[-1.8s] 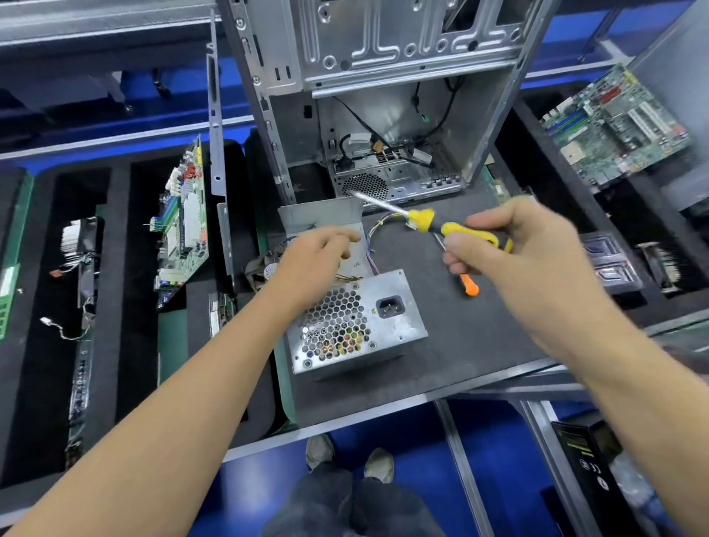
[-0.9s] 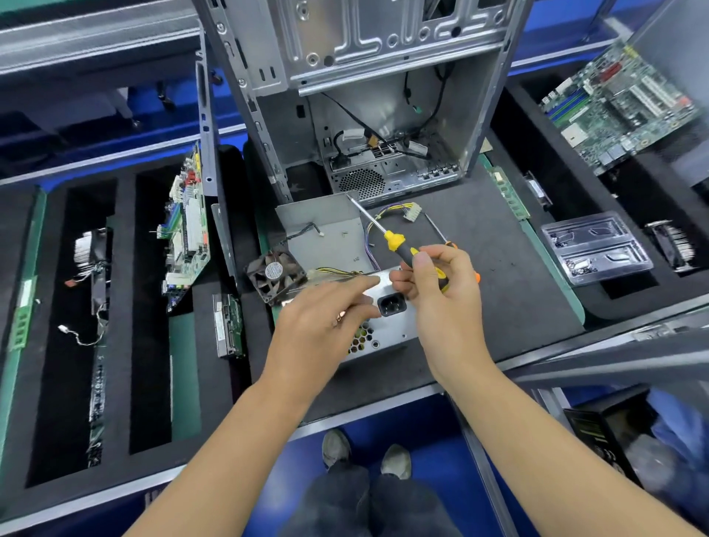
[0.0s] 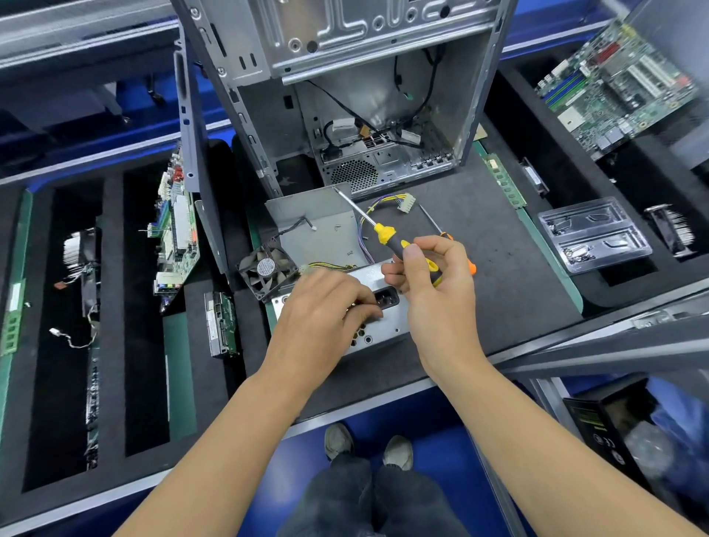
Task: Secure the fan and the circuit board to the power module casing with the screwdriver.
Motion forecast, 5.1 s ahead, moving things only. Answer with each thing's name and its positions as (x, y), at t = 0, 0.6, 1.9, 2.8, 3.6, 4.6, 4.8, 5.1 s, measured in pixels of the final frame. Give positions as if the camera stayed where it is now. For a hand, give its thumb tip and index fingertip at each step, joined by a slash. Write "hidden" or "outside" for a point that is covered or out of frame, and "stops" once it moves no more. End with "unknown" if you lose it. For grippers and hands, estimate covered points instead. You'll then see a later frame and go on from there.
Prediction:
yellow and black screwdriver: (393, 241) (392, 240) (393, 240) (448, 236) (414, 256) (369, 254) (367, 257) (357, 265)
left hand: (373, 301)/(362, 305) (376, 314)/(358, 303) (369, 287)/(365, 297) (366, 302)/(361, 297) (360, 301)/(360, 297) (368, 308)/(356, 292) (377, 312)/(356, 295) (375, 311)/(356, 296)
right hand: (412, 248)/(413, 244) (411, 246)/(413, 241) (411, 246)/(413, 242) (482, 187)/(476, 222) (421, 215)/(434, 244) (332, 235)/(363, 211) (352, 244)/(360, 233) (345, 245)/(348, 240)

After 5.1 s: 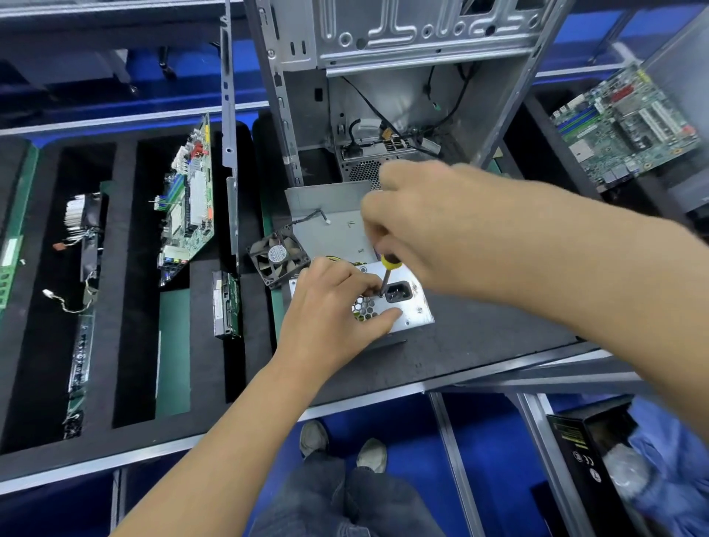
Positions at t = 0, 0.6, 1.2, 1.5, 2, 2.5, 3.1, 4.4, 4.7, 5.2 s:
yellow and black screwdriver: (391, 259) (401, 262) (398, 258) (403, 256) (405, 256) (406, 259) (402, 258) (443, 305) (440, 296) (441, 293)
metal power supply casing with circuit board: (370, 303) (369, 304) (369, 304) (368, 304) (369, 302) (370, 303) (369, 306) (358, 325) stops
left hand: (389, 308)/(372, 292) (390, 310)/(371, 289) (390, 310)/(371, 290) (393, 313)/(372, 291) (396, 313)/(372, 290) (398, 318)/(373, 293) (402, 322)/(374, 295) (341, 378)/(369, 356) (361, 381)/(381, 355) (290, 277)/(274, 216)
right hand: (382, 238)/(386, 234) (377, 246)/(400, 232) (364, 241)/(407, 222) (377, 238)/(418, 225) (397, 259)/(395, 240) (375, 246)/(423, 229) (381, 237)/(391, 236) (446, 315)/(448, 303) (437, 309)/(449, 297) (426, 259)/(427, 247)

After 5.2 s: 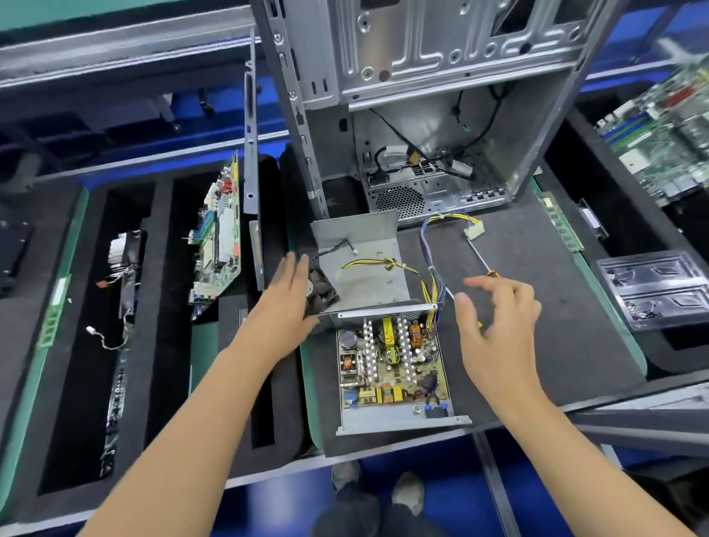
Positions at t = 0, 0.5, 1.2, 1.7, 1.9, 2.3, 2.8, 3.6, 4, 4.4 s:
small black cooling fan: (315, 288) (327, 261) (381, 394) hidden hidden hidden hidden hidden hidden hidden
left hand: (317, 313)/(299, 251) (328, 286)/(304, 226) (383, 404)/(391, 327) (389, 413)/(390, 387) (399, 435)/(391, 388) (383, 436)/(388, 385) (390, 431)/(383, 399) (409, 434)/(392, 404) (407, 432)/(389, 404) (402, 437)/(391, 404)
right hand: (462, 296)/(463, 282) (479, 291)/(476, 275) (436, 326)/(423, 329) (433, 369)/(425, 373) (446, 373)/(435, 376) (436, 381)/(425, 384) (411, 398)/(404, 403) (454, 387)/(445, 383) (446, 396)/(439, 391) (436, 389)/(434, 387)

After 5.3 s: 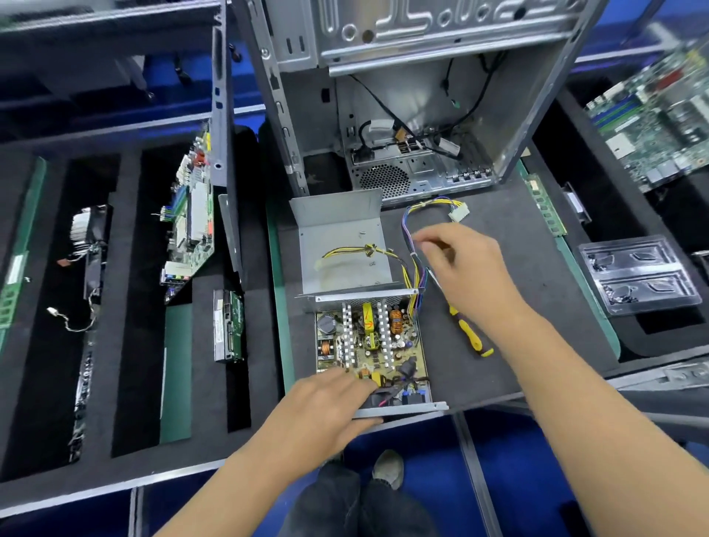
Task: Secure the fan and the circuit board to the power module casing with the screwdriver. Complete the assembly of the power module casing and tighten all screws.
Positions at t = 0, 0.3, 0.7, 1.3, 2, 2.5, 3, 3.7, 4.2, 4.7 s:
metal power supply casing with circuit board: (369, 352) (364, 356) (364, 362) (362, 359) (364, 361) (363, 361) (365, 361) (364, 360) (359, 364) (363, 353)
small black cooling fan: hidden hidden hidden hidden hidden hidden hidden hidden (340, 418) (340, 360)
left hand: (379, 425)/(368, 393) (372, 436)/(364, 404) (369, 440)/(369, 412) (370, 431)/(366, 411) (373, 441)/(367, 416) (373, 421)/(366, 412) (364, 423)/(365, 415) (372, 435)/(368, 414) (376, 422)/(378, 375) (369, 337)/(363, 325)
right hand: (428, 244)/(412, 239) (393, 242)/(388, 238) (402, 241)/(399, 239) (380, 270)/(370, 276) (406, 254)/(403, 255) (388, 265)/(395, 262) (360, 234)/(360, 233) (417, 233)/(412, 232) (420, 240)/(419, 233) (420, 256)/(409, 258)

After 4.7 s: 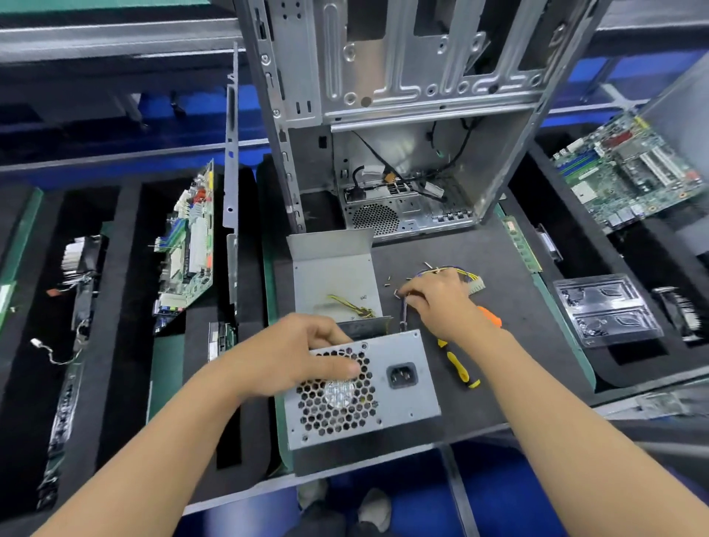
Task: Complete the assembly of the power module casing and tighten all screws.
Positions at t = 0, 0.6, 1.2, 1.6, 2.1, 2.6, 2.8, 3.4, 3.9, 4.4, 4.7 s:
yellow and black screwdriver: (446, 349) (446, 349) (446, 349) hidden hidden hidden hidden (447, 347) (511, 273) (452, 301) (440, 303)
small silver screw: hidden hidden (407, 279) hidden hidden hidden hidden (367, 336) stops
left hand: (366, 370)/(359, 359) (328, 368)/(336, 346) (323, 368)/(336, 344) (327, 366)/(334, 339) (326, 362)/(334, 338) (324, 363)/(335, 340) (325, 363)/(334, 340) stops
right hand: (409, 290)/(399, 292) (392, 286)/(398, 286) (418, 271)/(415, 273) (391, 317)/(384, 321) (369, 337)/(370, 339) (379, 337)/(370, 341) (379, 335)/(370, 334) (441, 376)/(463, 356) (543, 254)/(521, 271) (477, 270)/(464, 292) (456, 273)/(454, 294)

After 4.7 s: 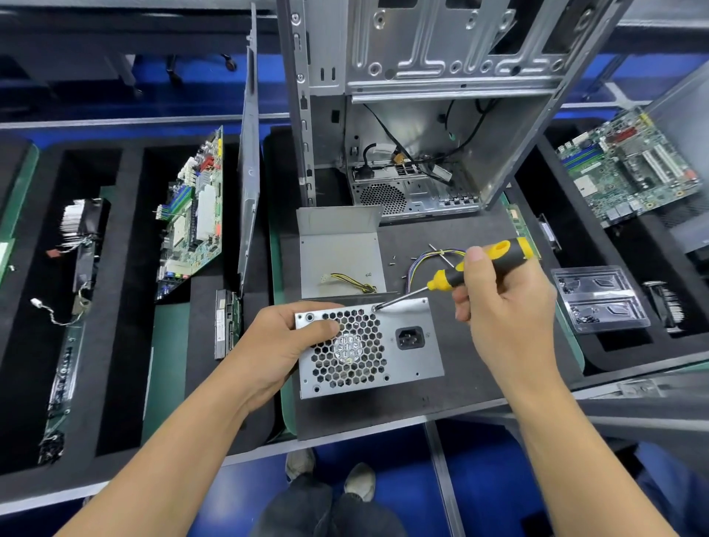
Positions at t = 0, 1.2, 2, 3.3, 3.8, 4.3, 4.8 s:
yellow and black screwdriver: (455, 276) (479, 268) (505, 303) (426, 263) (415, 274) (435, 290) (411, 291)
metal power supply casing with circuit board: (369, 347) (370, 348) (369, 344) (363, 334) stops
small black cooling fan: (348, 349) (348, 350) (347, 346) (341, 335) stops
small silver screw: (376, 309) (385, 299) (429, 388) hidden hidden hidden hidden
left hand: (336, 327)/(345, 312) (341, 327)/(352, 309) (355, 315)/(351, 307) (347, 305)/(343, 305) (350, 304)/(344, 305) (349, 311)/(359, 299) (352, 310)/(356, 300)
right hand: (474, 247)/(469, 269) (508, 235)/(498, 254) (467, 298)/(493, 298) (397, 267)/(409, 265) (405, 274)/(411, 268) (392, 284)/(392, 288) (372, 289)/(375, 292)

